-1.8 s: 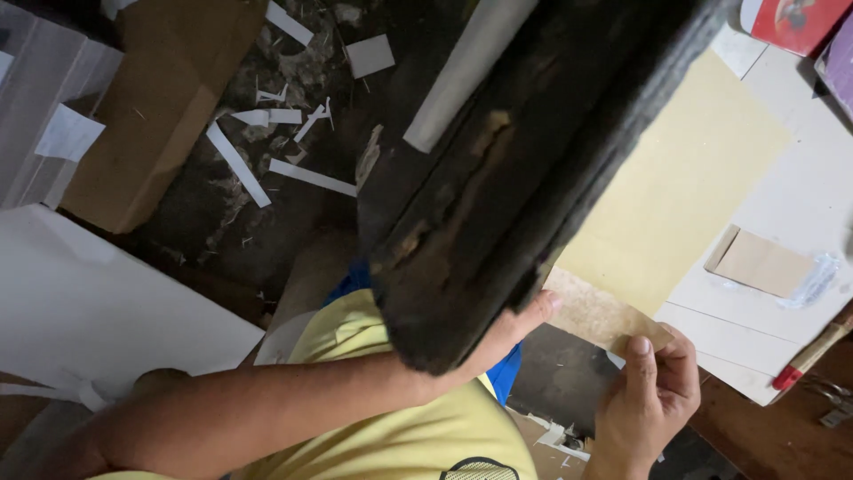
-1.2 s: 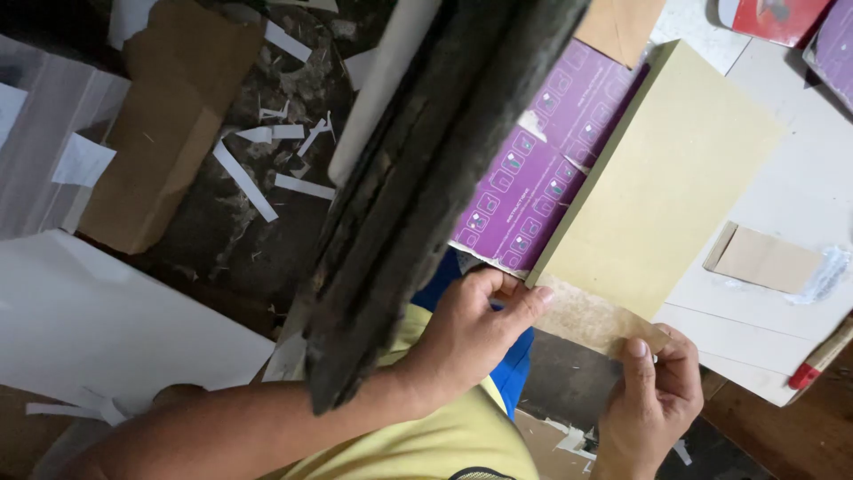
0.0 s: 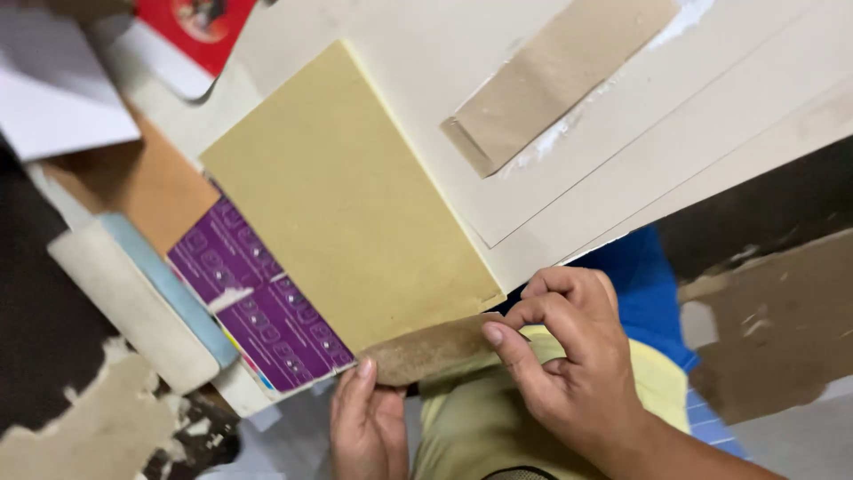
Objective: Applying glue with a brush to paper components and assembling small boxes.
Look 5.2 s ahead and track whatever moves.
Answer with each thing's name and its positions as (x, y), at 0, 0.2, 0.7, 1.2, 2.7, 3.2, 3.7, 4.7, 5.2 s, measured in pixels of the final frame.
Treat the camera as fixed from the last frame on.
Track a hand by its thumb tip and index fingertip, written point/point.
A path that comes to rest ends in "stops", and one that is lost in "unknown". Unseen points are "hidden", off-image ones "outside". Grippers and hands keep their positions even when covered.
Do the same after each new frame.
yellow paper pad: (349, 200) (349, 200) (349, 200) (349, 200) (349, 200) (349, 200) (349, 200) (413, 143) (411, 145)
brown paper strip: (429, 349) (429, 350) (437, 349) (432, 353) (470, 324) (482, 328) (490, 330) (498, 341) (491, 340)
left hand: (362, 365)/(380, 333) (362, 369)/(378, 332) (366, 368)/(387, 340) (362, 371)/(379, 344) (453, 369)/(434, 320) (431, 370)/(389, 330) (401, 368)/(306, 352) (488, 352)/(457, 317) (443, 370)/(459, 339)
right hand: (493, 331)/(512, 323) (497, 324)/(517, 318) (504, 321)/(522, 318) (498, 325)/(518, 321) (549, 350)/(519, 309) (550, 333)/(511, 299) (651, 313)/(669, 256) (540, 360)/(482, 303) (580, 357)/(501, 312)

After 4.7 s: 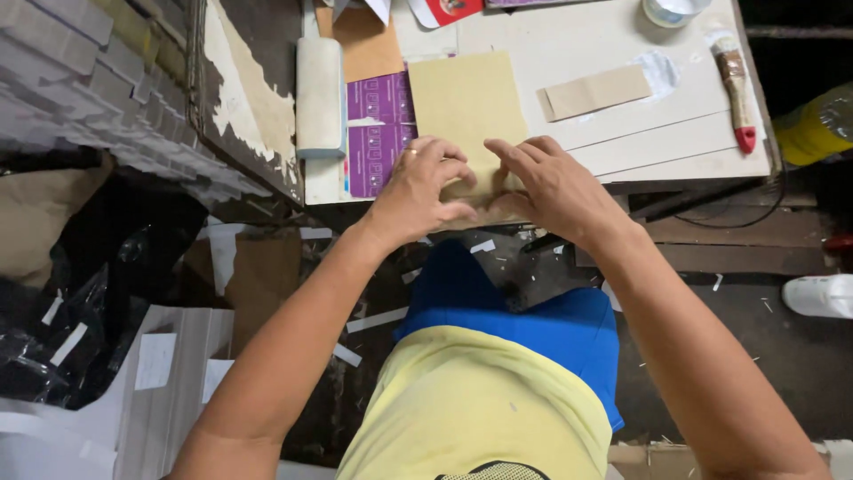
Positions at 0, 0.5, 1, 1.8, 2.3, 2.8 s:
yellow paper pad: (468, 127) (468, 126) (467, 125) (483, 109) (501, 91) (562, 225)
brown paper strip: (480, 207) (477, 202) (474, 202) (494, 183) (500, 139) (565, 110)
left hand: (472, 217)/(466, 184) (443, 224)/(466, 187) (441, 224)/(465, 183) (474, 208)/(486, 164) (467, 159)/(497, 97) (499, 150)/(545, 20)
right hand: (500, 206)/(490, 141) (518, 212)/(495, 151) (513, 209)/(496, 149) (517, 202)/(504, 125) (514, 151)/(549, 49) (569, 120)/outside

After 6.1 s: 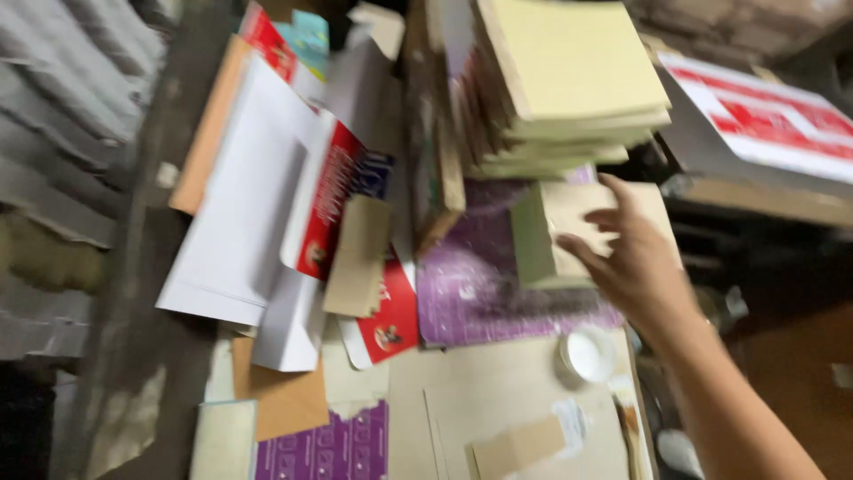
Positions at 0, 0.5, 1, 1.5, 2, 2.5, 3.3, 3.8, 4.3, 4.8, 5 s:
tan-covered paper pad: (600, 227) (628, 221) (618, 336) outside outside outside outside stops
red-tipped wooden brush: (626, 433) (626, 433) (626, 433) (626, 433) (626, 433) (626, 433) outside (662, 400) (616, 369) (627, 376) (619, 378)
right hand: (562, 241)/(613, 174) (565, 243)/(609, 176) (621, 466)/(613, 378) outside outside outside outside (659, 392)/(654, 387) (606, 356)/(607, 360) (666, 366)/(642, 378) (650, 370)/(631, 381)

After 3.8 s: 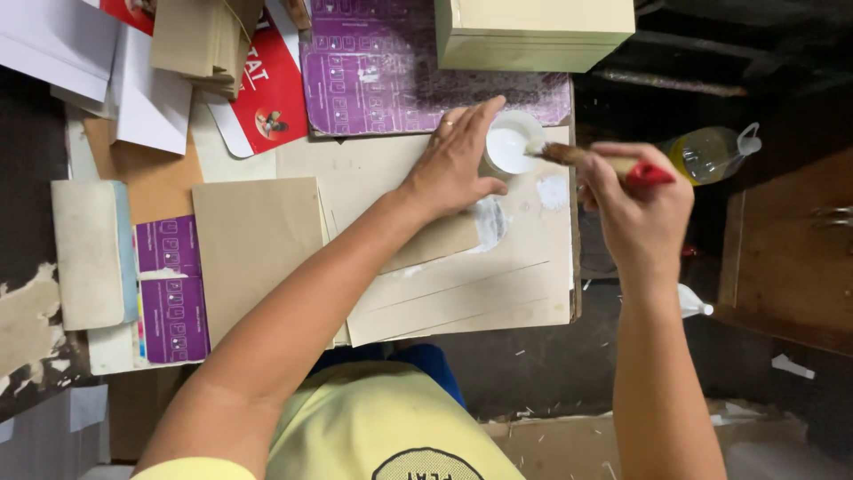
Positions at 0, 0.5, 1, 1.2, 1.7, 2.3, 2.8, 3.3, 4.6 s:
red-tipped wooden brush: (593, 161) (552, 138) (580, 162) (576, 171) (551, 176) (406, 266) (427, 256) (440, 264) (466, 235)
left hand: (503, 190)/(498, 98) (508, 178)/(501, 88) (470, 186)/(457, 118) (405, 212)/(400, 173) (324, 266)/(337, 246) (329, 265)/(343, 257) (326, 263)/(342, 251) (323, 260)/(345, 244) (322, 254)/(348, 243)
right hand: (593, 154)/(592, 154) (545, 124)/(549, 133) (631, 148)/(601, 166) (618, 161)/(592, 175) (567, 182)/(568, 177) (416, 269)/(418, 258) (433, 259)/(438, 250) (452, 264)/(451, 255) (478, 237)/(478, 230)

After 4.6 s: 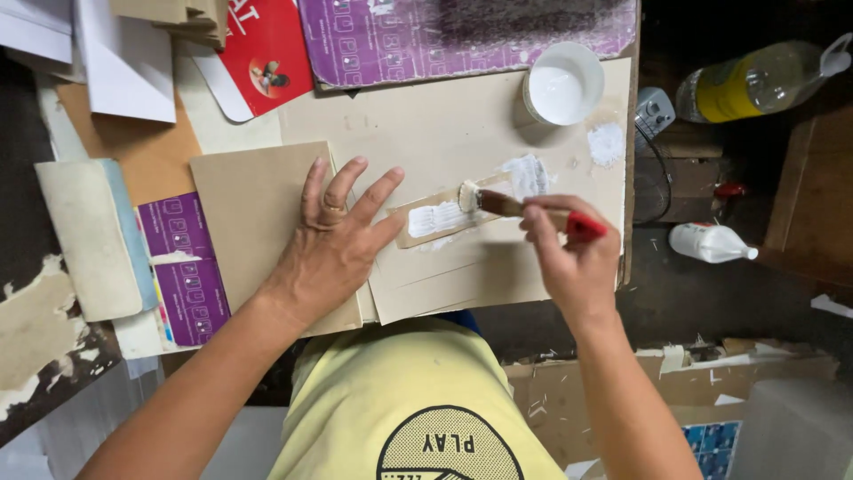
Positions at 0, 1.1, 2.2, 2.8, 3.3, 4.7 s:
red-tipped wooden brush: (530, 211) (583, 202) (562, 239) (451, 272) (474, 257) (434, 264)
left hand: (370, 233)/(398, 221) (366, 230)/(396, 216) (366, 225)/(396, 211) (381, 194)/(408, 173) (368, 184)/(424, 126) (370, 179)/(423, 122)
right hand: (541, 212)/(541, 202) (577, 198)/(576, 191) (556, 234)/(558, 229) (455, 279)/(457, 267) (469, 260)/(469, 250) (438, 265)/(438, 252)

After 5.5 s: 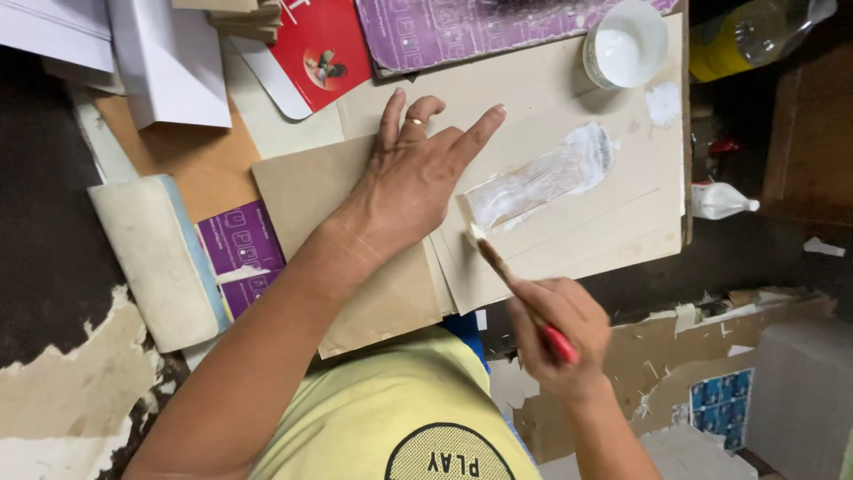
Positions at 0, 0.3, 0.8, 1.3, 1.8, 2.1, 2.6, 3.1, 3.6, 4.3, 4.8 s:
red-tipped wooden brush: (520, 293) (532, 297) (596, 257) (619, 196) (622, 166) (635, 156) (689, 194) (695, 172) (714, 210) (681, 185) (697, 188)
left hand: (432, 166)/(500, 102) (431, 168)/(502, 106) (440, 169)/(508, 106) (456, 236)/(494, 215) (465, 243)/(484, 236) (461, 242)/(480, 235) (463, 241)/(481, 235) (480, 251)/(489, 233) (486, 238)/(495, 223) (485, 219)/(496, 202) (485, 216)/(485, 193)
right hand: (524, 290)/(524, 279) (533, 295)/(536, 283) (580, 265)/(583, 256) (610, 193)/(601, 188) (604, 159)/(594, 157) (619, 154)/(607, 152) (664, 193)/(655, 185) (673, 171)/(664, 162) (714, 219)/(714, 190) (647, 232)/(669, 199) (531, 244)/(552, 205)

